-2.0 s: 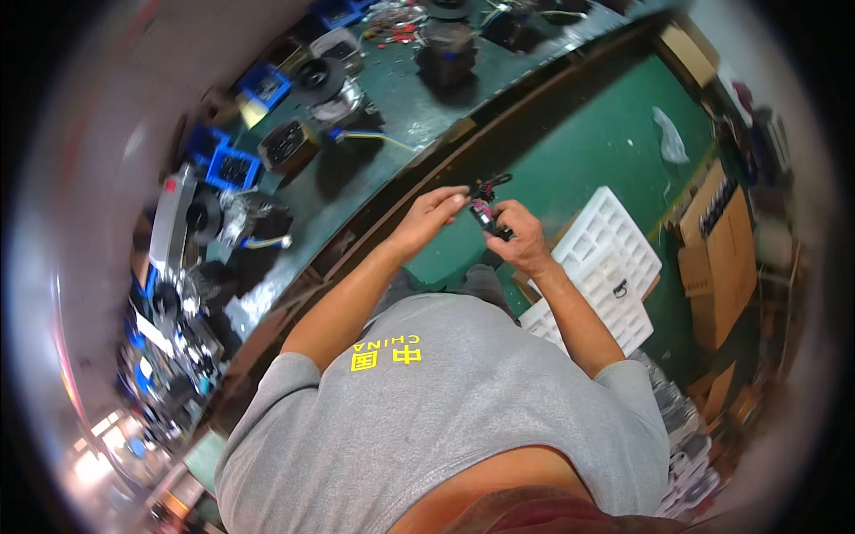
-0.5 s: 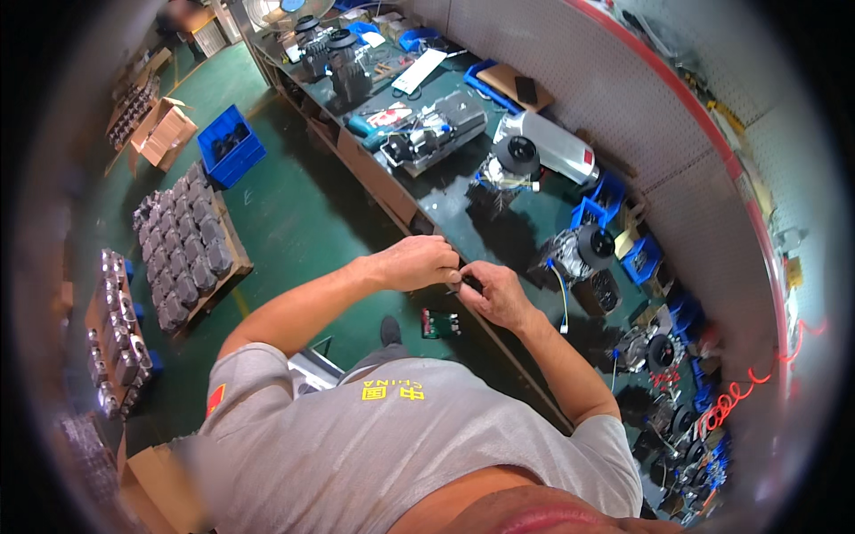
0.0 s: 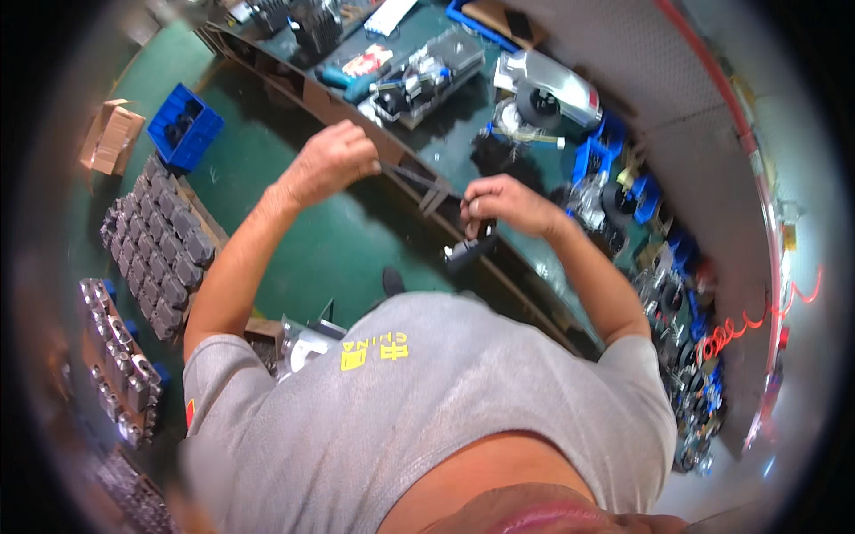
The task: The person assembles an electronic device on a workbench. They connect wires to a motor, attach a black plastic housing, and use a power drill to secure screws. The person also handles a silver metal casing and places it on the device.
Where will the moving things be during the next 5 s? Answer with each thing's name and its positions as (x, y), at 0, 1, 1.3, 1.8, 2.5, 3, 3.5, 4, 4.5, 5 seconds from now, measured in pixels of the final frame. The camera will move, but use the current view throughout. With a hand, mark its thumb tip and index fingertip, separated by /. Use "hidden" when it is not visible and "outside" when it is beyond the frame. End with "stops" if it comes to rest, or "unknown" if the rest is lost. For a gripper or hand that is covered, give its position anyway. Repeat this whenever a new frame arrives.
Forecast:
black control box with cable: (466, 254) (377, 110) (360, 87) (356, 92) (361, 94) (363, 90) (367, 88) (371, 87) (382, 94) (410, 109)
left hand: (368, 167)/(362, 159) (385, 122)/(387, 110) (361, 95)/(372, 85) (346, 106)/(367, 77) (357, 109)/(374, 80) (358, 106)/(376, 78) (363, 102)/(379, 74) (366, 104)/(383, 74) (368, 111)/(389, 76) (402, 79)/(403, 76)
right hand: (474, 210)/(472, 217) (403, 109)/(395, 94) (389, 84)/(387, 96) (384, 96)/(383, 101) (391, 95)/(389, 98) (388, 88)/(391, 92) (388, 84)/(389, 87) (389, 83)/(390, 87) (397, 86)/(396, 94) (423, 108)/(420, 114)

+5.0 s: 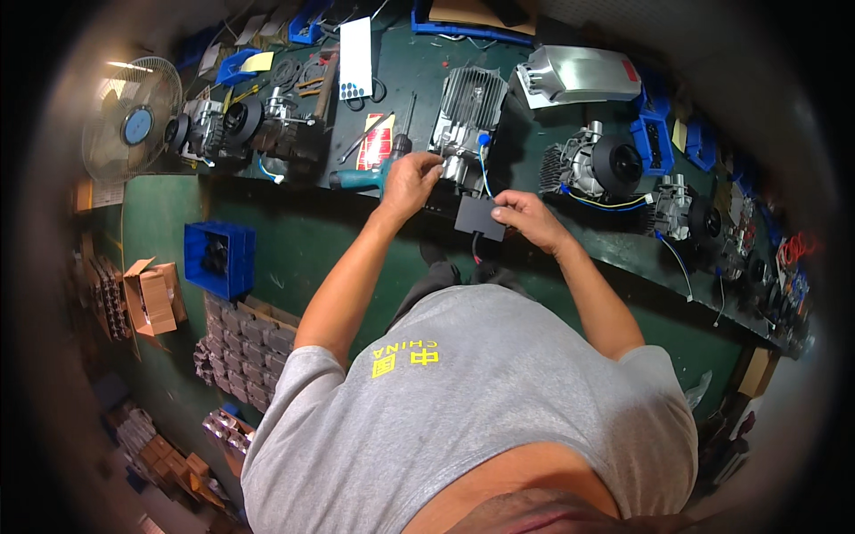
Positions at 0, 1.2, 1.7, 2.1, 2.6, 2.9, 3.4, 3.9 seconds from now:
black control box with cable: (480, 218) (520, 183) (519, 183) (517, 182) (520, 183) (517, 184) (511, 172) (496, 180)
left hand: (442, 170)/(439, 162) (493, 173)/(497, 159) (497, 175)/(497, 163) (497, 174)/(495, 166) (500, 176)/(515, 157) (495, 178)/(501, 159) (449, 147)/(450, 141) (467, 172)/(468, 169)
right hand: (494, 212)/(492, 216) (531, 172)/(518, 185) (529, 172)/(516, 184) (527, 171)/(514, 182) (527, 171)/(522, 189) (518, 170)/(513, 189) (518, 163)/(513, 177) (506, 171)/(496, 182)

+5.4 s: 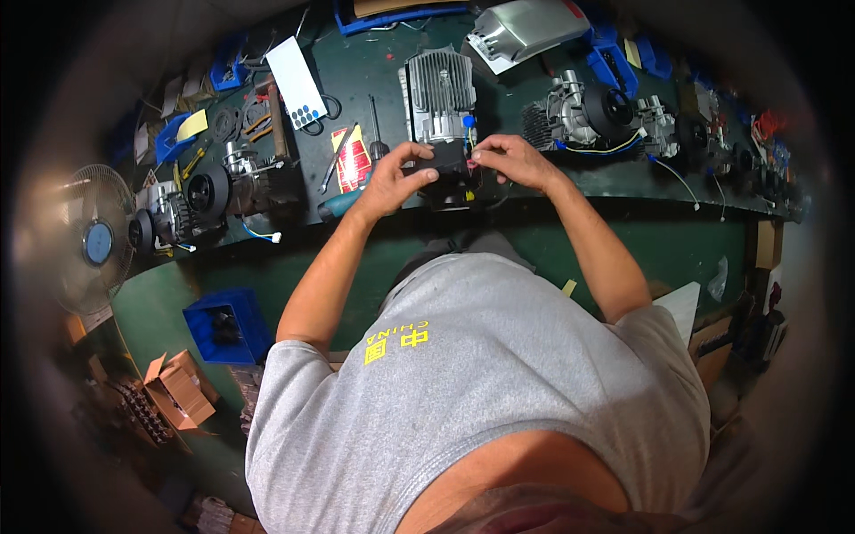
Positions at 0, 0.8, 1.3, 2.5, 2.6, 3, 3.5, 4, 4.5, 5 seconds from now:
black control box with cable: (448, 158) (465, 157) (462, 155) (454, 154) stops
left hand: (434, 175)/(431, 158) (453, 169)/(450, 154) (445, 173)/(445, 159) (442, 166)/(440, 151) (445, 168)/(443, 152) (441, 173)/(441, 154) stops

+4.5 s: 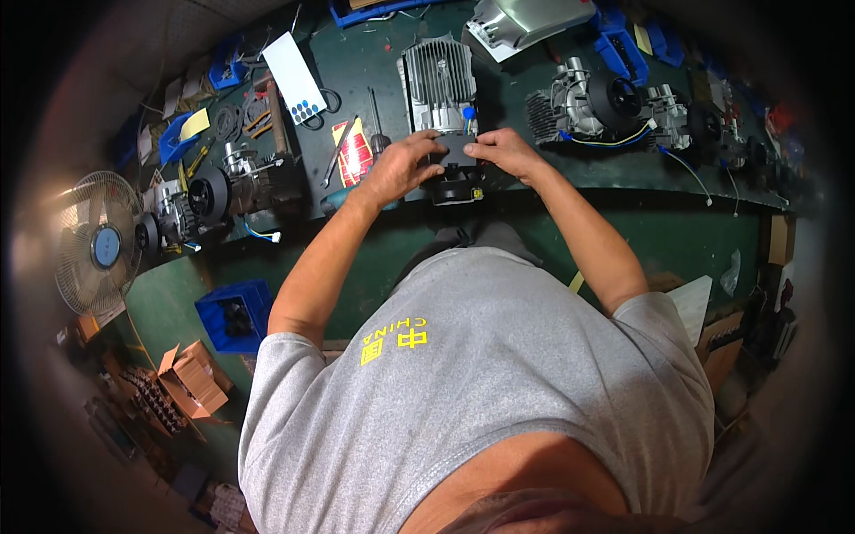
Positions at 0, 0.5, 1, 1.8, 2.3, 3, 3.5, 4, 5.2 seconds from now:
left hand: (440, 170)/(443, 149) (440, 172)/(444, 149) (437, 174)/(441, 152) (452, 146)/(401, 128) (451, 145)/(401, 127) (451, 147)/(400, 125) (452, 147)/(406, 123) stops
right hand: (466, 150)/(470, 157) (467, 151)/(476, 148) (465, 155)/(477, 147) (490, 168)/(490, 150) (496, 166)/(495, 155) (487, 157)/(490, 162) (477, 150)/(482, 158) (478, 155)/(486, 163) (484, 154)/(486, 157)

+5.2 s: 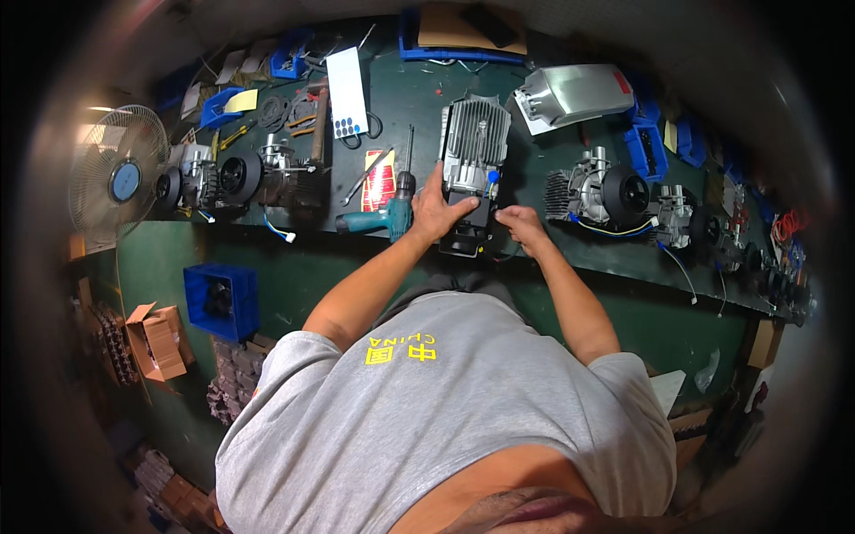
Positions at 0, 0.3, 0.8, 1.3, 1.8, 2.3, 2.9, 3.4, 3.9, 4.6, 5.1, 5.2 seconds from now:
teal cordless drill: (393, 215) (393, 215) (397, 216) (368, 241) (405, 266) (460, 209) (535, 182) (529, 183) (520, 177) (548, 172) (407, 183) (409, 181)
left hand: (474, 202)/(437, 163) (406, 217)/(393, 188) (374, 226)/(385, 196) (368, 254)/(364, 228) (388, 271)/(387, 248) (400, 220)/(411, 185) (449, 196)/(449, 167) (443, 200)/(447, 173) (440, 191)/(445, 167) (457, 188)/(438, 182) (387, 201)/(383, 172) (389, 203)/(385, 174)
right hand: (496, 214)/(497, 218) (506, 212)/(511, 205) (464, 233)/(462, 214) (465, 230)/(460, 212) (460, 232)/(456, 214) (457, 230)/(455, 212) (455, 233)/(452, 218) (457, 234)/(453, 219) (458, 232)/(453, 217) (463, 230)/(459, 218) (472, 225)/(468, 215) (478, 219)/(473, 209)

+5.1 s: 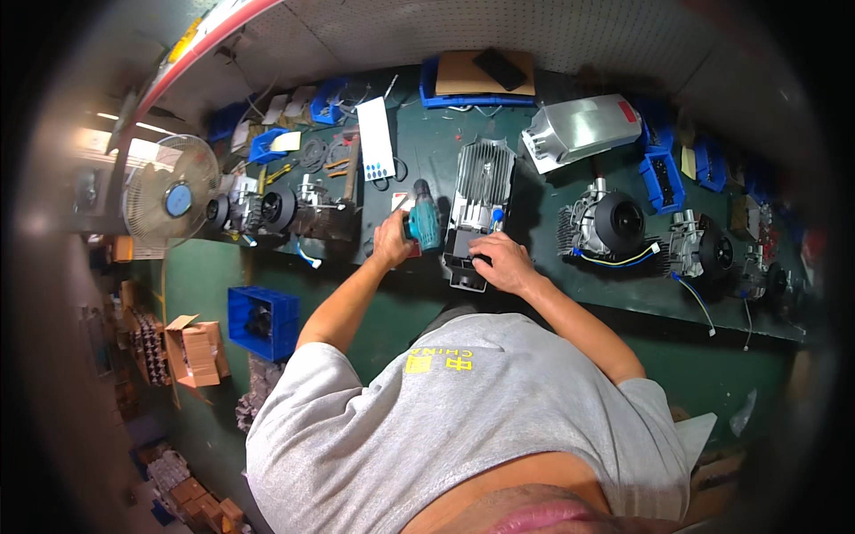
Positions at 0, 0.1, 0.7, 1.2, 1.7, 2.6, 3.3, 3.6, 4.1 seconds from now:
small metal wire clip: hidden hidden (459, 133) (451, 155) (465, 220) (480, 218) (469, 164) stops
left hand: (412, 239)/(408, 212) (415, 241)/(412, 214) (454, 147)/(459, 138) (454, 154)/(450, 154) (463, 226)/(464, 219) (476, 217)/(477, 221) (467, 161)/(469, 167) stops
right hand: (481, 262)/(478, 252) (486, 256)/(483, 247) (512, 258)/(509, 252) (509, 241)/(507, 236) (468, 221)/(466, 221) (486, 213)/(487, 215) (469, 172)/(472, 166) (469, 171)/(471, 164) (483, 167)/(487, 159)

